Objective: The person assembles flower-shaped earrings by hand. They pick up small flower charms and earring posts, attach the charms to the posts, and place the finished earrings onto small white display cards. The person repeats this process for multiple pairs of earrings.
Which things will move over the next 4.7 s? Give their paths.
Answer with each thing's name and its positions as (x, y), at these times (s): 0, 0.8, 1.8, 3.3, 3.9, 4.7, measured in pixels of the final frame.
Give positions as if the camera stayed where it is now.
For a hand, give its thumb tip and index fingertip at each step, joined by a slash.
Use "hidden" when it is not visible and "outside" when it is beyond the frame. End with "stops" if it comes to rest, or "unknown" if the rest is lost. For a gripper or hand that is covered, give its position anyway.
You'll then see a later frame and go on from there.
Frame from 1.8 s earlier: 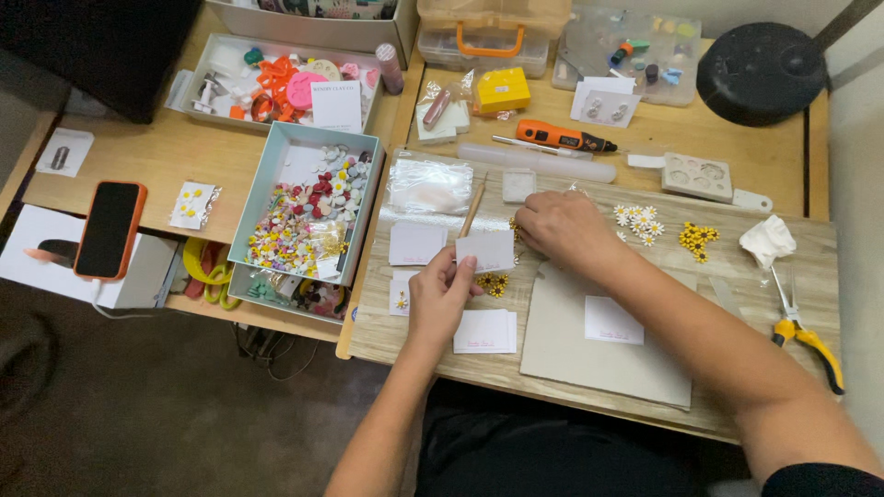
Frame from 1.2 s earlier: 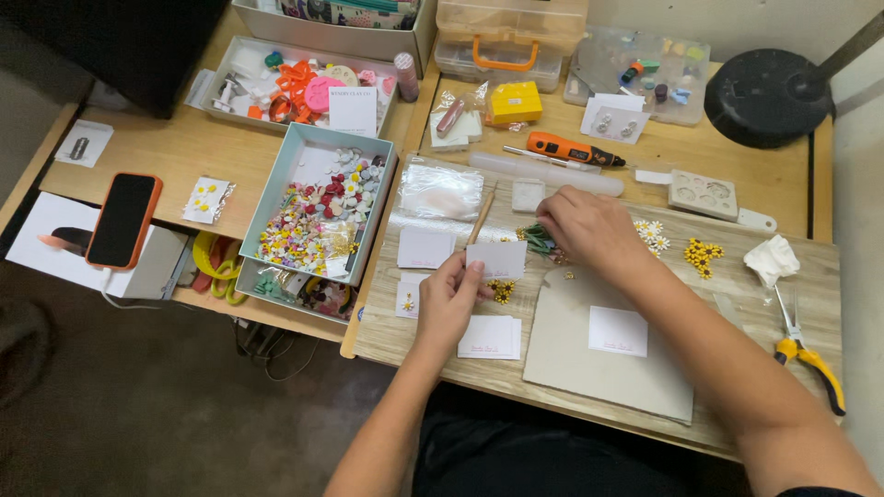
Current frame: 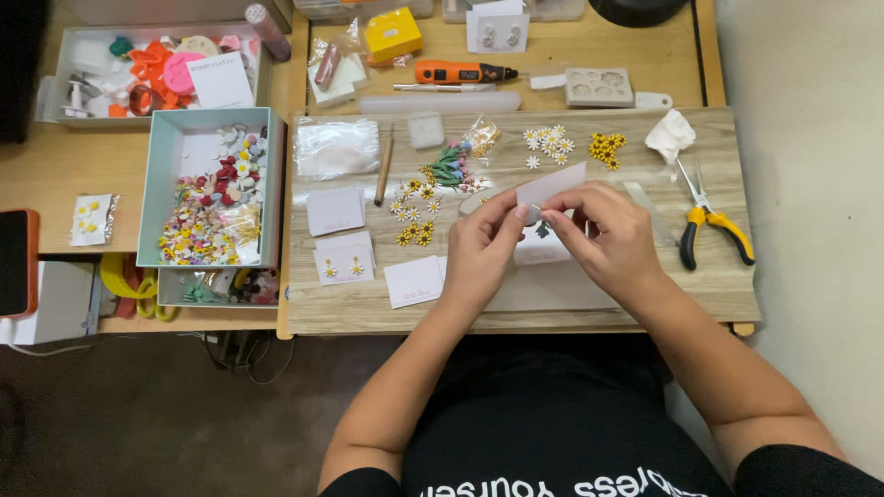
white earring display card: (550, 186) (554, 204) (554, 208) (556, 197) (561, 190) (546, 198)
blue tulip earring with green stem: (543, 226) (557, 238) (532, 232) (529, 216) (537, 211) (528, 225)
left hand: (523, 207)/(527, 189) (535, 223)/(542, 194) (521, 213)/(529, 190) (537, 235)/(518, 193) (525, 221)/(529, 200) (525, 201)/(512, 177)
right hand: (548, 208)/(546, 211) (553, 207)/(563, 205) (573, 202)/(573, 181) (576, 189)/(577, 170) (584, 184)/(584, 165) (576, 181)/(565, 170)

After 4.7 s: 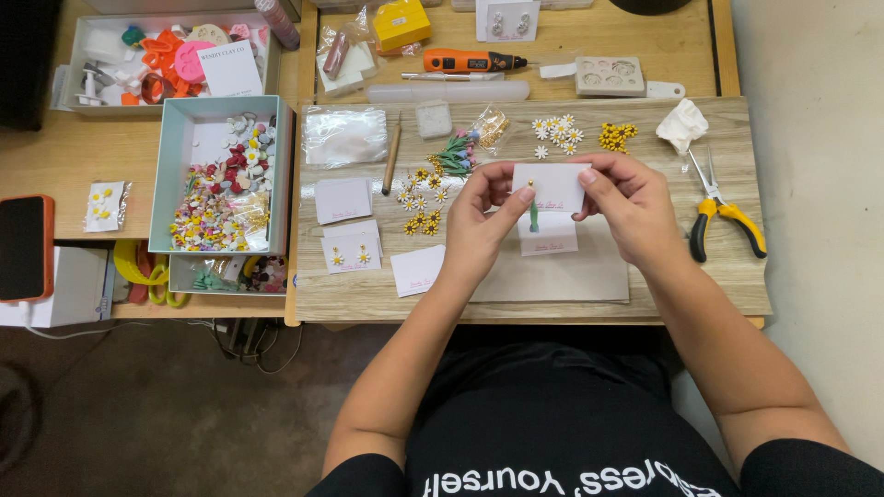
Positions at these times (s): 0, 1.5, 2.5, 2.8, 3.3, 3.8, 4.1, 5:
white earring display card: (551, 188) (423, 168) (436, 175) (484, 198) (550, 230) (557, 230) stops
blue tulip earring with green stem: (533, 214) (413, 198) (426, 200) (465, 221) (522, 249) (529, 248) (528, 250) hidden
left hand: (530, 190)/(518, 166) (406, 168)/(401, 176) (421, 174)/(419, 172) (465, 196)/(460, 190) (529, 229)/(527, 219) (536, 228)/(536, 217) (536, 228)/(534, 218) (540, 239)/(534, 228)
right hand: (582, 170)/(571, 160) (437, 122)/(444, 122) (430, 120)/(441, 113) (472, 155)/(485, 153) (538, 190)/(541, 187) (547, 189)/(550, 188) (543, 188)/(548, 185) (552, 218)/(552, 215)

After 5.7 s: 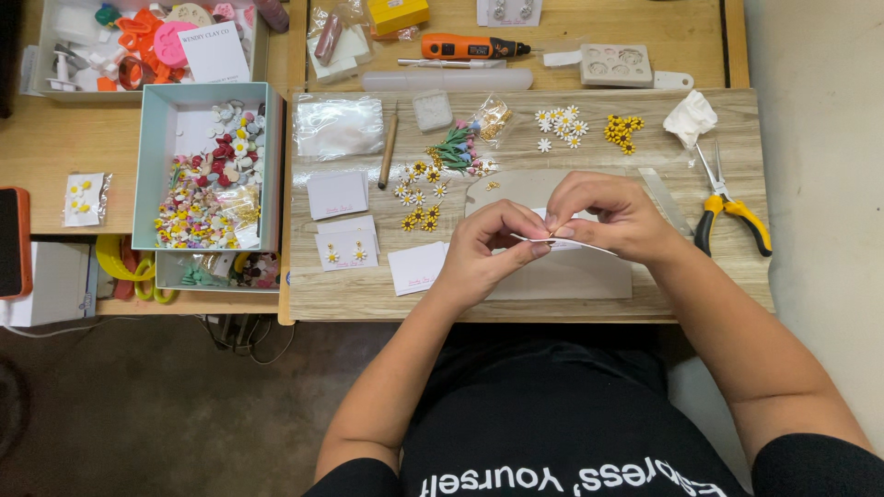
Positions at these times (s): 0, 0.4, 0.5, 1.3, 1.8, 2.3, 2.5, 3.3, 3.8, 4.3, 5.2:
white earring display card: (564, 243) (562, 244) (563, 243) (555, 212) (547, 193) (522, 210) (507, 212) (421, 184) (418, 184) (444, 181) (500, 201)
blue tulip earring with green stem: hidden hidden hidden (528, 235) (524, 215) (501, 237) (488, 241) (407, 215) (405, 213) (434, 214) (483, 213)
blue tulip earring with green stem: hidden hidden hidden hidden hidden hidden hidden hidden hidden (504, 165) (535, 215)
left hand: (549, 247)/(541, 236) (546, 248)/(536, 235) (546, 248)/(535, 236) (532, 213)/(521, 204) (506, 190)/(525, 185) (522, 208)/(523, 177) (507, 200)/(518, 180) (395, 170)/(417, 164) (392, 170)/(414, 161) (445, 182)/(439, 153) (509, 201)/(522, 179)
right hand: (552, 233)/(552, 227) (552, 235)/(550, 232) (554, 230)/(551, 232) (598, 167)/(558, 183) (574, 181)/(570, 174) (546, 202)/(543, 190) (532, 204)/(528, 192) (433, 152)/(441, 142) (433, 130)/(440, 129) (500, 150)/(497, 143) (531, 192)/(515, 145)

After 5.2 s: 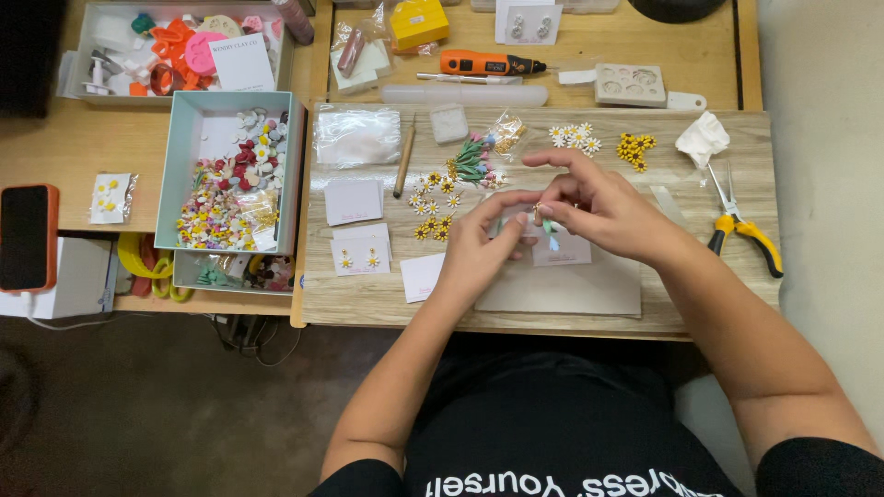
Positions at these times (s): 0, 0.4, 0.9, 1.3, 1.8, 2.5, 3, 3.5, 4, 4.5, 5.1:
blue tulip earring with green stem: (548, 231) (558, 242) (553, 242) (540, 245) (555, 241) (538, 240) (542, 230) (545, 231) (546, 232) (543, 232) (529, 240)
left hand: (523, 216)/(537, 196) (544, 222)/(542, 214) (538, 223)/(535, 221) (532, 217)/(529, 223) (545, 230)/(540, 221) (533, 222)/(529, 219) (518, 214)/(512, 168) (522, 216)/(520, 191) (522, 216)/(525, 194) (528, 217)/(519, 190) (527, 222)/(502, 186)
right hand: (544, 209)/(531, 163) (547, 218)/(530, 169) (541, 223)/(524, 203) (545, 225)/(538, 218) (550, 215)/(537, 191) (543, 222)/(535, 210) (550, 214)/(552, 210) (550, 211)/(558, 211) (551, 210)/(558, 209) (551, 202)/(553, 198) (543, 204)/(542, 198)

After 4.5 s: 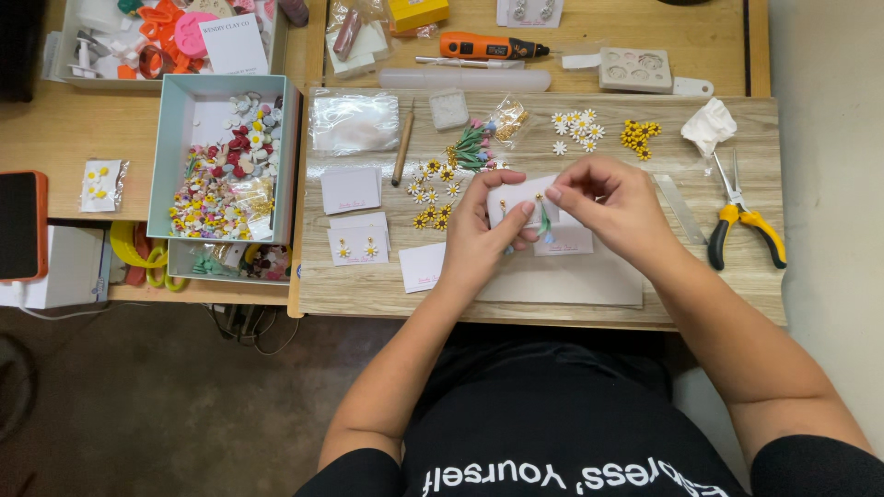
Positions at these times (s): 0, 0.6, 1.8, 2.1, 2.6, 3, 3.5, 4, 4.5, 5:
white earring display card: (524, 203) (512, 209) (431, 208) (425, 204) (431, 206) (432, 209) (437, 208) (506, 231) (548, 238) (560, 259)
blue tulip earring with green stem: (506, 226) (494, 224) hidden hidden hidden hidden hidden hidden (527, 242) hidden
blue tulip earring with green stem: (544, 221) (530, 229) (451, 223) (444, 219) (448, 221) (449, 224) (460, 228) (523, 251) (568, 256) hidden
left hand: (530, 205)/(521, 177) (528, 210)/(503, 173) (439, 197)/(434, 189) (433, 193)/(431, 191) (440, 197)/(436, 195) (442, 198)/(440, 196) (449, 197)/(445, 191) (524, 224)/(519, 216) (570, 240)/(564, 229) (576, 263)/(574, 253)
right hand: (553, 190)/(555, 186) (545, 192)/(544, 185) (456, 104)/(460, 101) (447, 108)/(464, 118) (450, 106)/(463, 116) (449, 108)/(460, 113) (453, 114)/(467, 112) (535, 189)/(535, 188) (585, 212)/(582, 215) (580, 238)/(574, 239)

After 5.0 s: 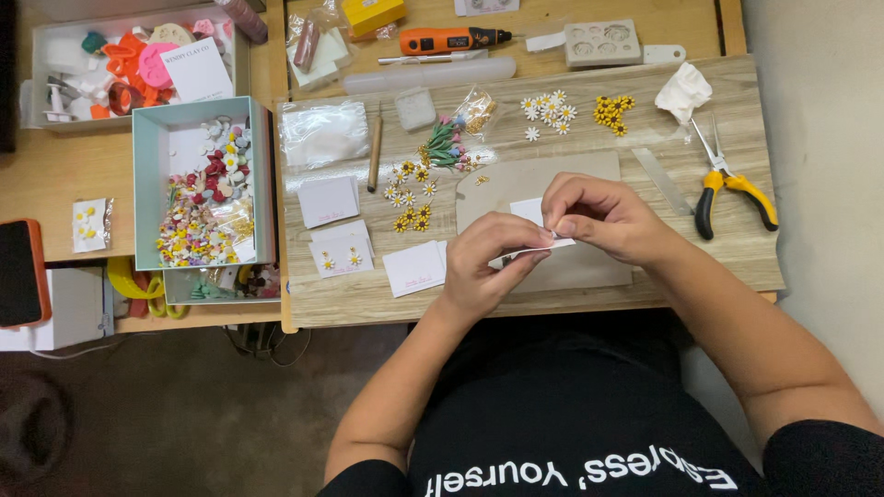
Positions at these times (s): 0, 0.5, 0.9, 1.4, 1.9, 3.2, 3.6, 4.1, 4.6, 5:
white earring display card: (536, 248) (538, 252) (535, 254) (533, 253) (528, 241) (529, 173) (528, 172) (530, 178) stops
blue tulip earring with green stem: hidden hidden hidden (504, 263) (502, 250) (507, 195) (505, 194) (509, 201) stops
blue tulip earring with green stem: hidden hidden hidden (540, 269) (536, 255) (540, 187) (538, 186) (539, 193) stops
left hand: (551, 251)/(547, 242) (550, 253)/(550, 244) (547, 252)/(544, 245) (542, 254)/(536, 243) (537, 242)/(528, 233) (545, 210)/(537, 198) (544, 206)/(543, 200) (543, 203)/(531, 213) (542, 209)/(524, 218) (540, 208)/(525, 221)
right hand: (555, 224)/(551, 226) (557, 233)/(552, 233) (553, 236)/(550, 236) (551, 240)/(548, 242) (545, 234)/(541, 236) (566, 170)/(565, 165) (563, 167)/(563, 163) (552, 190)/(554, 178) (546, 196)/(566, 186) (545, 192)/(568, 185)

